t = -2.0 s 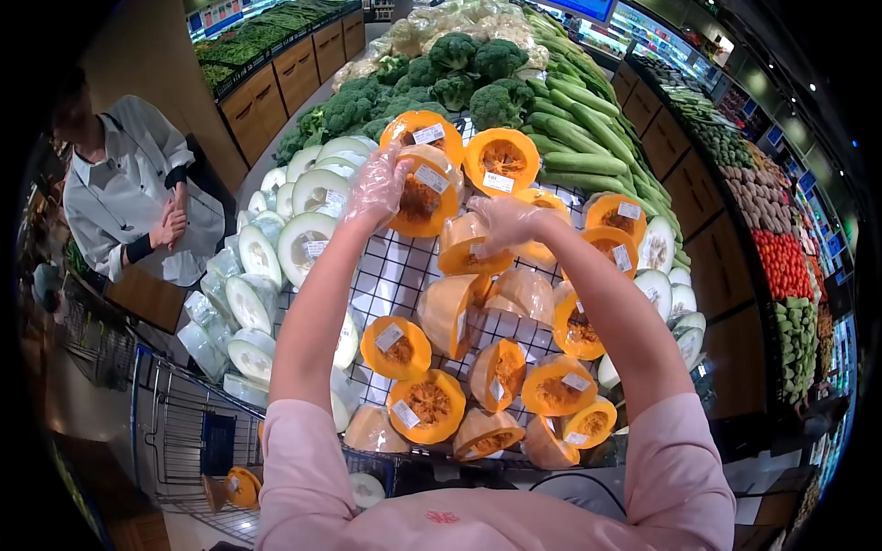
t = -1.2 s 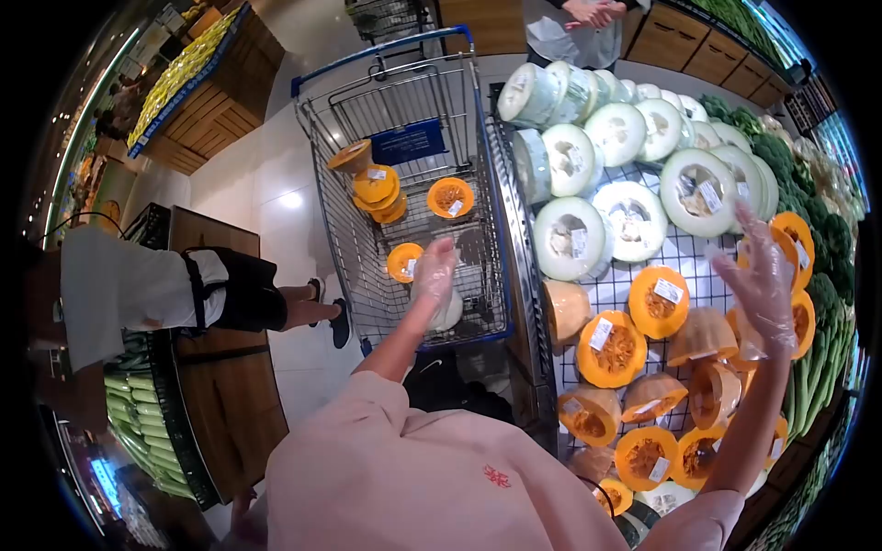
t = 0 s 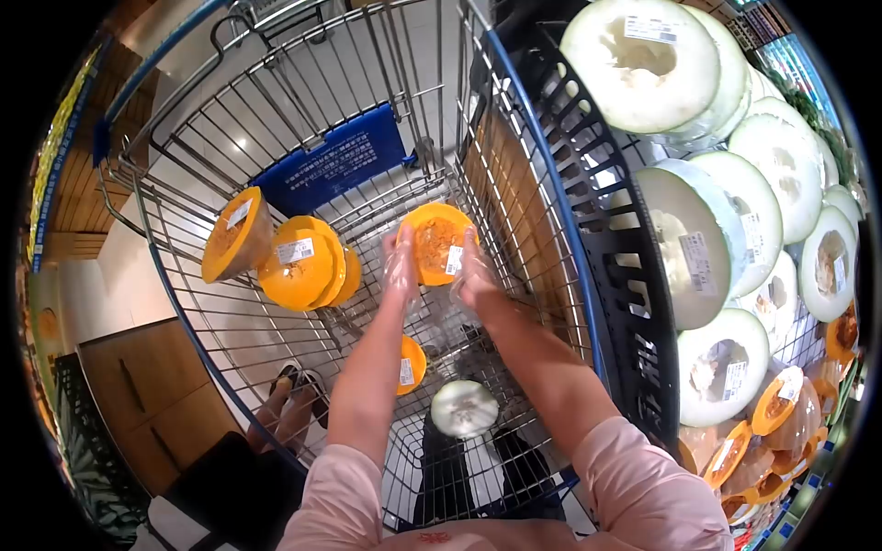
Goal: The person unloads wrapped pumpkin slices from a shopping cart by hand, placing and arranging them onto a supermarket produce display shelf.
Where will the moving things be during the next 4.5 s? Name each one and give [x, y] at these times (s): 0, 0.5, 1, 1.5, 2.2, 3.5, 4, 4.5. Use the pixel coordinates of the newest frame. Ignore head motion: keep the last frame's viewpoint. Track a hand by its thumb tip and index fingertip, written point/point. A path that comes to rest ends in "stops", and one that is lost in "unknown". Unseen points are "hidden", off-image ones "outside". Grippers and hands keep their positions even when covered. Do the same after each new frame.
wrapped pumpkin slice: [438, 242] [442, 260] [846, 363] [827, 330] [845, 350] [818, 342] stops
left hand: [401, 223]/[401, 230] [347, 358]/[366, 222] [839, 360]/[836, 346] [814, 323]/[816, 309] [851, 343]/[846, 322] [810, 316]/[807, 313] [306, 330]/[318, 315] [205, 224]/[234, 210]
right hand: [472, 227]/[454, 233] [699, 340]/[656, 202] unknown

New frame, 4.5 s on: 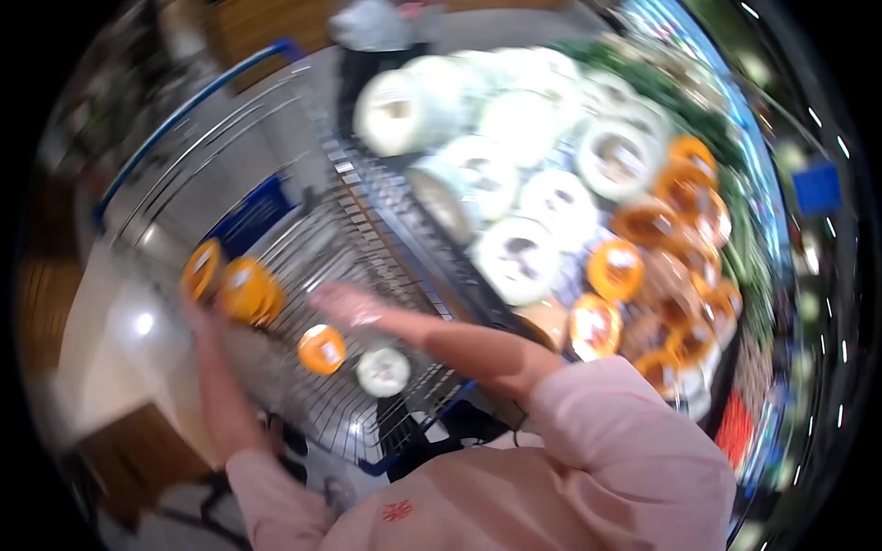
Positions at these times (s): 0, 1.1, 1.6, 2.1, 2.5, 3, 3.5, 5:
wrapped pumpkin slice: [203, 271] [533, 322] [673, 402] [641, 419] [602, 398] [601, 390] [586, 400] [659, 392]
wrapped pumpkin slice: [595, 328] [595, 328] [595, 328] [594, 329] [599, 330] [608, 334] [623, 349] [623, 366]
left hand: [186, 278]/[201, 267] [483, 317]/[473, 297] [599, 357]/[593, 320] [610, 314]/[593, 310] [614, 312]/[598, 310] [617, 327]/[594, 311] [625, 356]/[612, 315] [613, 369]/[608, 328]
right hand: [307, 304]/[316, 299] [606, 333]/[556, 275] [698, 409]/[686, 392] [667, 420]/[651, 406] [629, 390]/[606, 381] [623, 385]/[604, 371] [607, 392]/[589, 380] [682, 399]/[670, 382]

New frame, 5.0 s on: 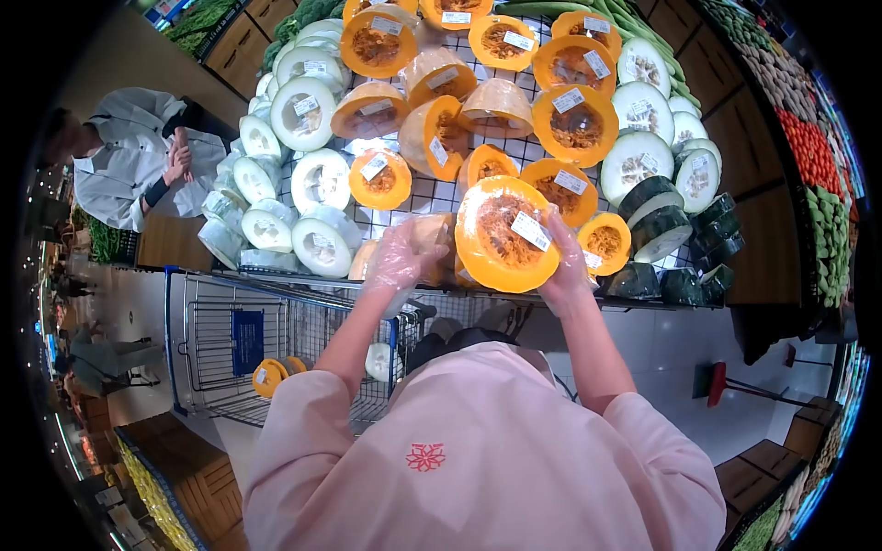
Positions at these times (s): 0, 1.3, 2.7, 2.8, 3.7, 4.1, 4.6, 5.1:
wrapped pumpkin slice: [507, 234] [456, 199] [369, 178] [362, 179] [371, 176] [373, 179] [370, 167] [375, 181]
small wrapped pumpkin slice: [379, 179] [384, 179] [383, 229] stops
left hand: [441, 253]/[409, 223] [388, 178]/[380, 132] [320, 166]/[349, 163] [320, 169]/[342, 161] [332, 154]/[353, 155] [340, 166]/[356, 162] [339, 153]/[357, 149] [345, 177]/[368, 174]
right hand: [555, 214]/[530, 206] [493, 178]/[470, 176] [392, 156]/[389, 150] [370, 153]/[374, 156] [393, 148]/[384, 157] [385, 158]/[402, 156] [366, 171]/[396, 148] [373, 174]/[399, 157]

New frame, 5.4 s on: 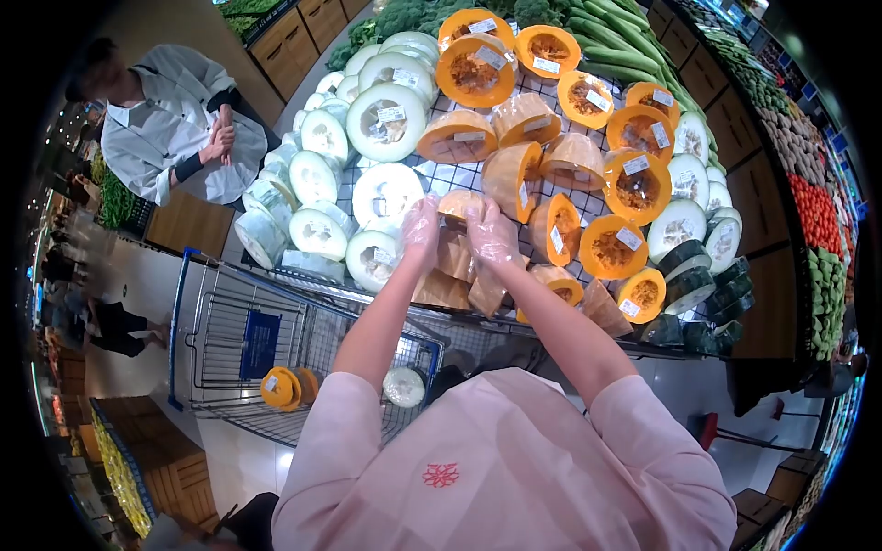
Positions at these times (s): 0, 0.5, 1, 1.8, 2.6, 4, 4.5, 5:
small wrapped pumpkin slice: [353, 395] [353, 395] [353, 395] [353, 395] [331, 389] [439, 159] [437, 167] [435, 154]
left hand: [429, 193]/[434, 201] [443, 197]/[440, 190] [379, 247]/[367, 234] [364, 409]/[363, 412] [318, 392]/[326, 372] [416, 138]/[439, 145] [411, 138]/[448, 143] [415, 126]/[449, 135]
right hand: [469, 209]/[487, 201] [474, 216]/[486, 214] [542, 177]/[527, 179] [348, 356]/[349, 354] [321, 387]/[326, 373] [433, 196]/[462, 130] [436, 196]/[442, 139] [440, 182]/[452, 131]

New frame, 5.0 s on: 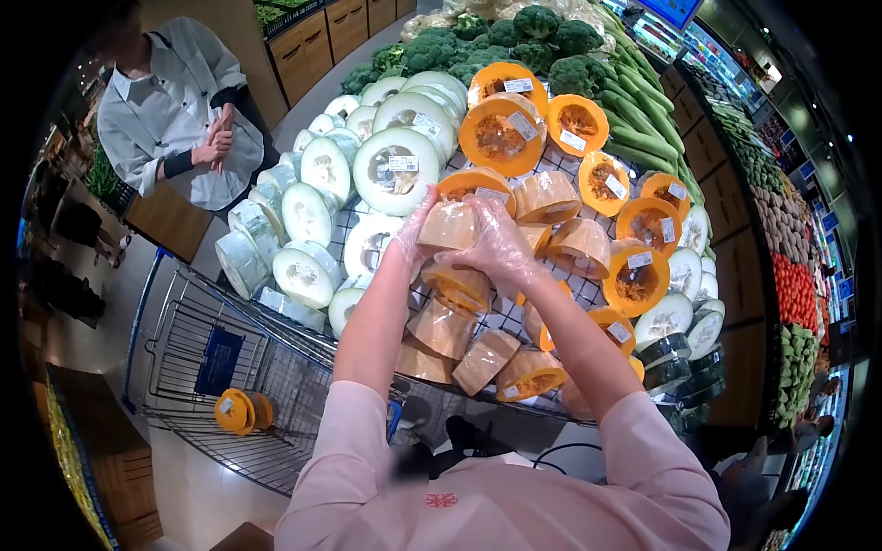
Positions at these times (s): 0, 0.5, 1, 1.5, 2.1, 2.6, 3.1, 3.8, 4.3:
small wrapped pumpkin slice: [448, 226] [442, 234] [447, 252] [460, 238] [513, 229] stops
wrapped pumpkin slice: [546, 197] [546, 197] [546, 197] [546, 197] [548, 199] [568, 192] [555, 197] [564, 191] [564, 191]
wrapped pumpkin slice: [577, 125] [577, 125] [577, 125] [577, 125] [577, 125] [577, 125] [577, 125] [569, 118] [612, 90]
left hand: [429, 185]/[461, 200] [429, 201]/[444, 207] [450, 218]/[432, 225] [435, 210]/[426, 212] [565, 206]/[518, 200] [568, 200]/[556, 168] [548, 190]/[541, 170] [567, 133]/[553, 137] [625, 81]/[600, 52]
right hand: [449, 259]/[470, 202] [447, 265]/[449, 201] [442, 278]/[447, 213] [459, 270]/[468, 223] [556, 186]/[550, 202] [586, 184]/[562, 195] [558, 205]/[555, 216] [583, 106]/[596, 108] [638, 96]/[608, 99]

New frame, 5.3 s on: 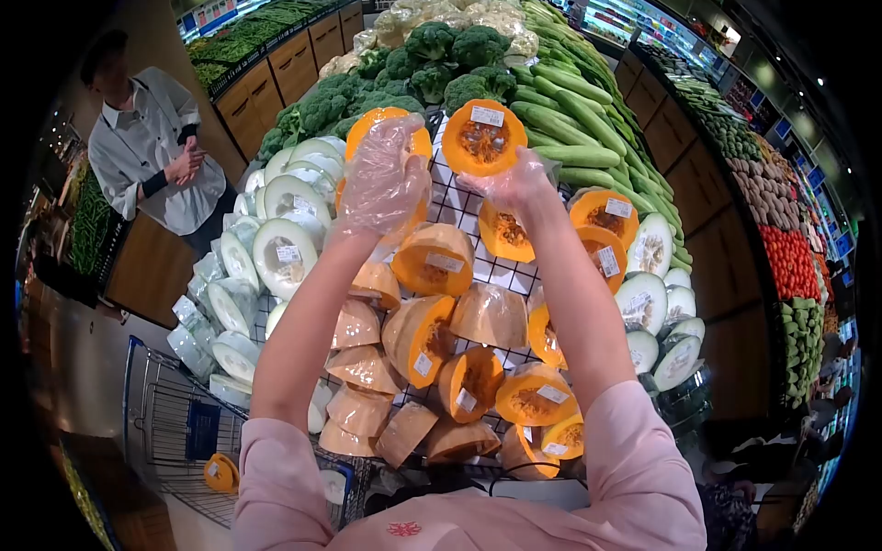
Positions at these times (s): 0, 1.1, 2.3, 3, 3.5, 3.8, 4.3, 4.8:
small wrapped pumpkin slice: [507, 229] [518, 224] [468, 212] stops
wrapped pumpkin slice with tan rind: [489, 315] [489, 315] [489, 315] [489, 315] [478, 314] [479, 311] [480, 323] [477, 332]
left hand: [413, 156]/[418, 124] [526, 184]/[493, 174] [473, 345]/[483, 311] [442, 428]/[417, 397] [424, 381]/[419, 376] [423, 382]/[416, 374] [442, 412]/[428, 382] [435, 423]/[426, 400]
right hand: [516, 141]/[482, 132] [534, 158]/[524, 194] [509, 332]/[519, 260] [486, 363]/[487, 294] [496, 359]/[487, 299] [498, 355]/[493, 295] [494, 366]/[486, 315] [504, 373]/[491, 316]

